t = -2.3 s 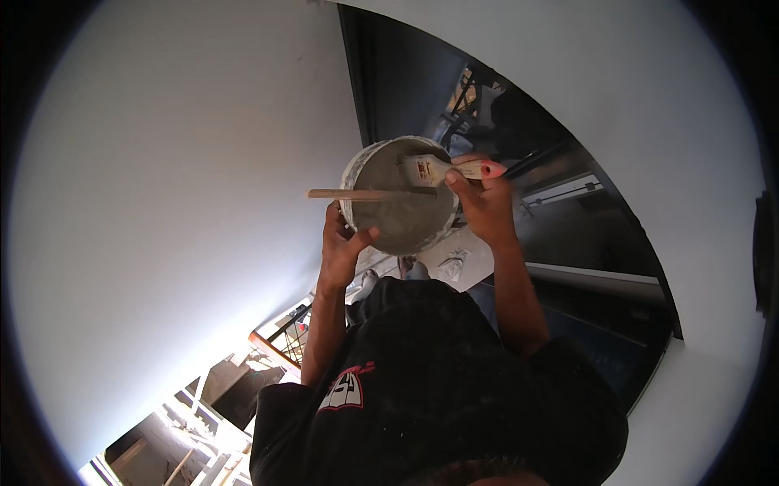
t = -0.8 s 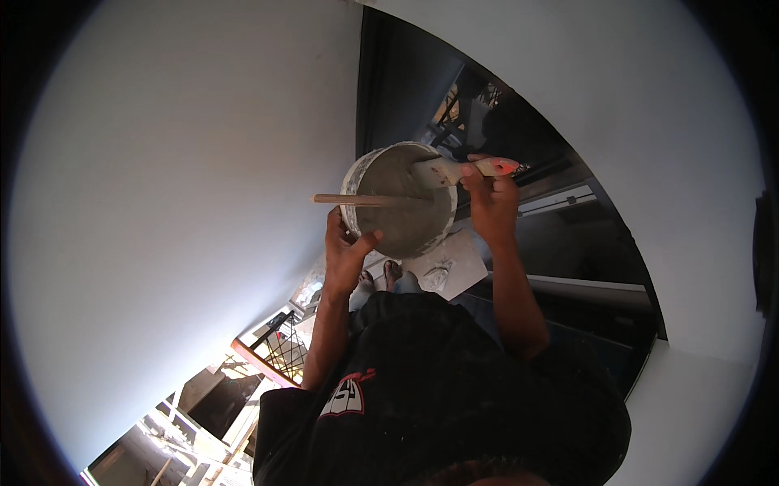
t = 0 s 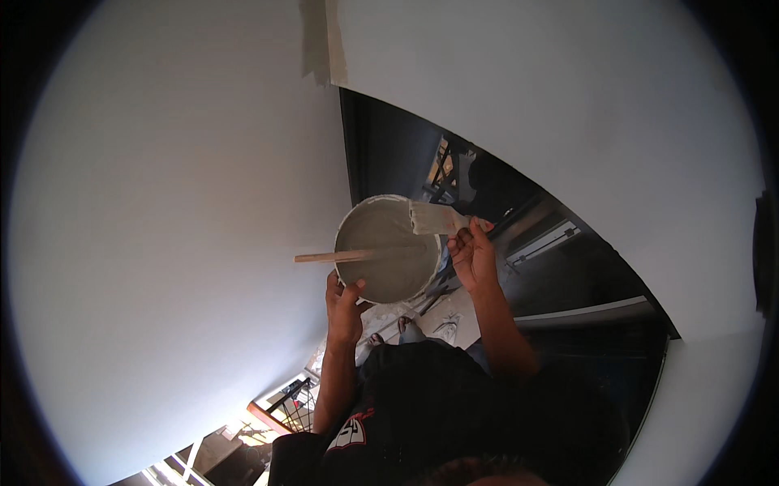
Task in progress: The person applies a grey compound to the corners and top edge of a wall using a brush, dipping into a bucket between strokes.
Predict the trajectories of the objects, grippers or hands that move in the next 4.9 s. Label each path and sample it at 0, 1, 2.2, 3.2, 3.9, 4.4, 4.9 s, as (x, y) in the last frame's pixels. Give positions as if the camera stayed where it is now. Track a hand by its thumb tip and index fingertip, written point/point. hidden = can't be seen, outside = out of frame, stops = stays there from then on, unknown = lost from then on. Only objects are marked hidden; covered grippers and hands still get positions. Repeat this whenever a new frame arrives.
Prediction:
small bucket of grey compound with stir stick: (387, 249) (372, 252) (366, 253) (364, 253) stops
left hand: (359, 280)/(352, 266) (351, 283)/(345, 273) (346, 284)/(340, 277) (344, 285)/(339, 278) unknown

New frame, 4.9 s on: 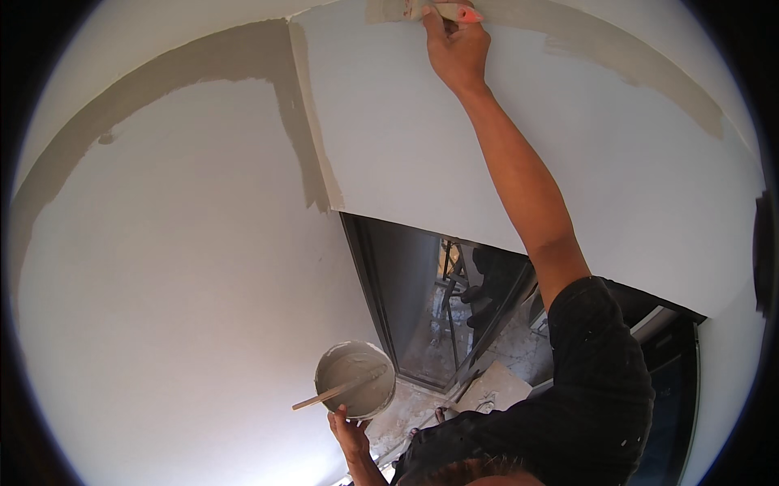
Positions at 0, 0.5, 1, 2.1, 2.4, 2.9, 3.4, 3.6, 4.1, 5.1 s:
paintbrush with red-tipped handle: (432, 9) (439, 10) (446, 8) (461, 11) (467, 11) (477, 10) (496, 13) (516, 30) (459, 33) (415, 15)
right hand: (427, 10)/(432, 5) (431, 12)/(435, 6) (439, 12)/(443, 3) (451, 14)/(457, 4) (459, 16)/(463, 4) (468, 16)/(472, 9) (484, 16)/(490, 17) (505, 24)/(514, 24) (449, 26)/(463, 27) (411, 11)/(408, 23)

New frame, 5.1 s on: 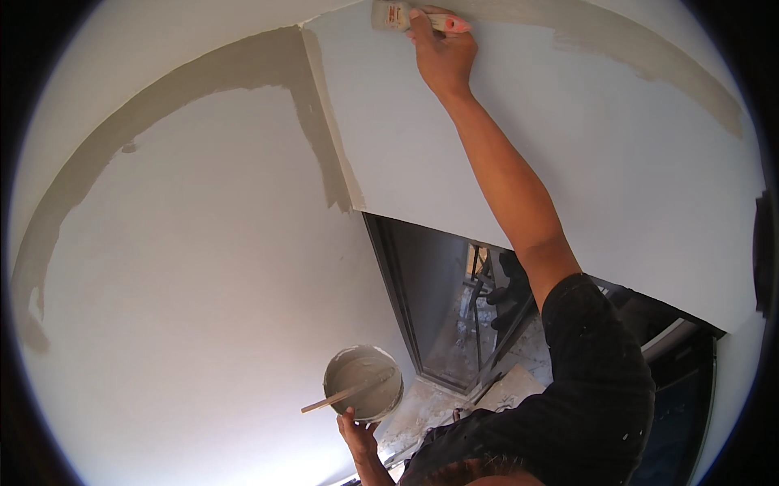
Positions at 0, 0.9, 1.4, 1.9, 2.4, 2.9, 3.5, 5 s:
paintbrush with red-tipped handle: (420, 18) (416, 13) (425, 12) (439, 12) (449, 11) (462, 11) (473, 11) (528, 19)
right hand: (414, 14)/(414, 26) (411, 11)/(413, 20) (422, 7)/(421, 11) (435, 8)/(436, 19) (448, 7)/(446, 16) (460, 9)/(457, 14) (473, 9)/(467, 11) (528, 14)/(522, 14)

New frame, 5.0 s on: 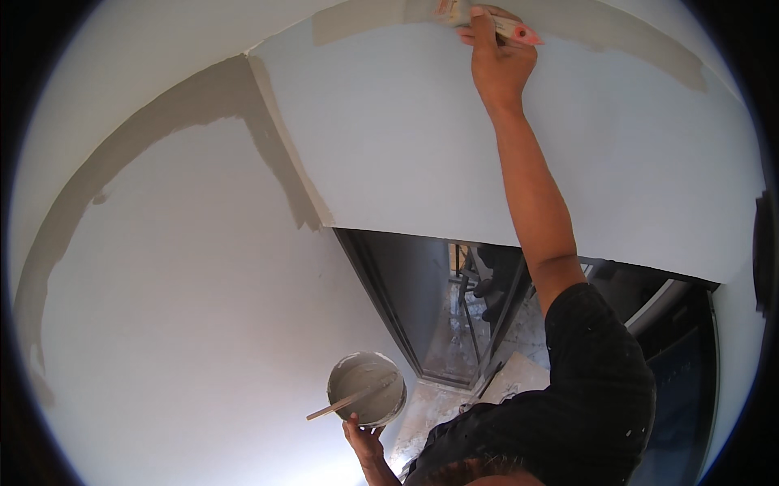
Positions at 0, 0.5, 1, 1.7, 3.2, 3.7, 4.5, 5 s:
paintbrush with red-tipped handle: (475, 17) (538, 25) (532, 31) (500, 17) (544, 21) (557, 24) (581, 33) (573, 45)
right hand: (474, 13)/(469, 13) (543, 21)/(539, 23) (537, 24)/(532, 24) (500, 9)/(499, 11) (548, 16)/(537, 15) (563, 21)/(554, 19) (590, 30)/(580, 28) (591, 40)/(585, 40)

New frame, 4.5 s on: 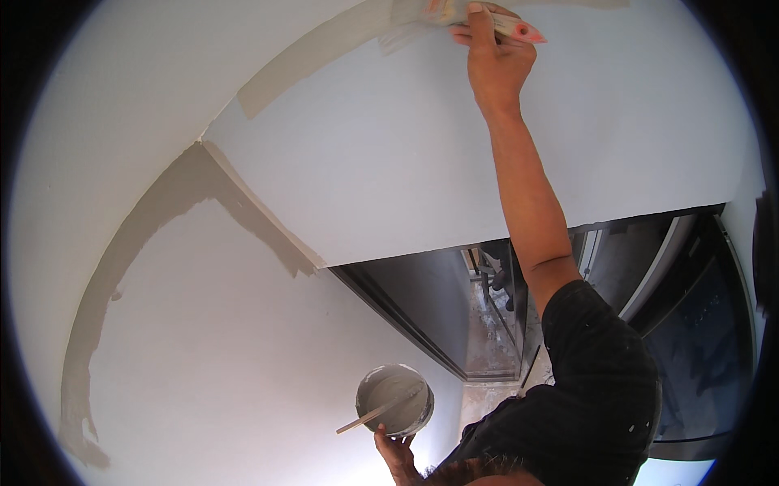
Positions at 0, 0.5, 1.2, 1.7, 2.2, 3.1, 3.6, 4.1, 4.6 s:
paintbrush with red-tipped handle: (469, 16) (462, 33) (359, 216) (392, 356) (383, 357) (379, 360) (384, 359) (403, 337) (347, 228)
left hand: (380, 428)/(381, 420) (381, 427)/(382, 420) (389, 421)/(386, 412) stops
right hand: (473, 9)/(468, 11) (474, 21)/(474, 21) (365, 219)/(363, 207) (396, 359)/(391, 353) (380, 364)/(383, 353) (374, 368)/(378, 359) (383, 359)/(381, 349) (409, 321)/(410, 324) (364, 231)/(364, 212)

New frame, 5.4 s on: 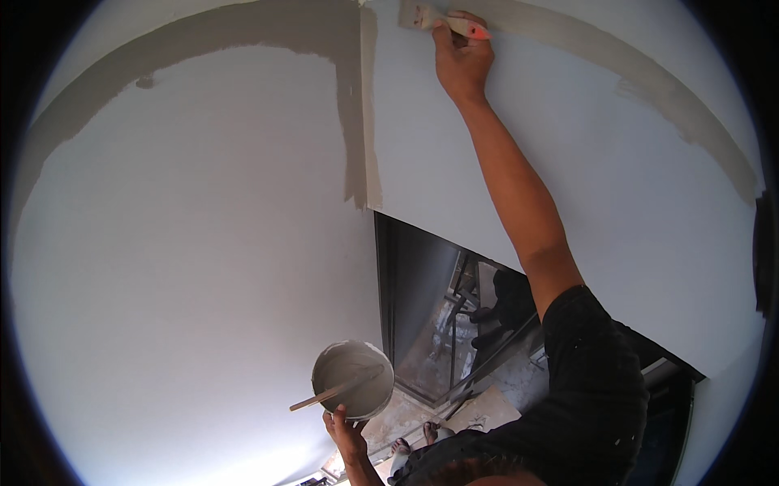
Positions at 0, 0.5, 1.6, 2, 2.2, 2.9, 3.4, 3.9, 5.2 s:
paintbrush with red-tipped handle: (443, 22) (440, 16) (450, 14) (453, 15) (456, 14) (465, 15) (472, 16) (482, 16) (509, 21)
right hand: (436, 23)/(448, 16) (434, 18)/(445, 12) (442, 17)/(455, 13) (446, 17)/(458, 13) (448, 16)/(459, 14) (458, 17)/(468, 14) (465, 18)/(475, 15) (475, 18)/(482, 15) (503, 24)/(507, 21)

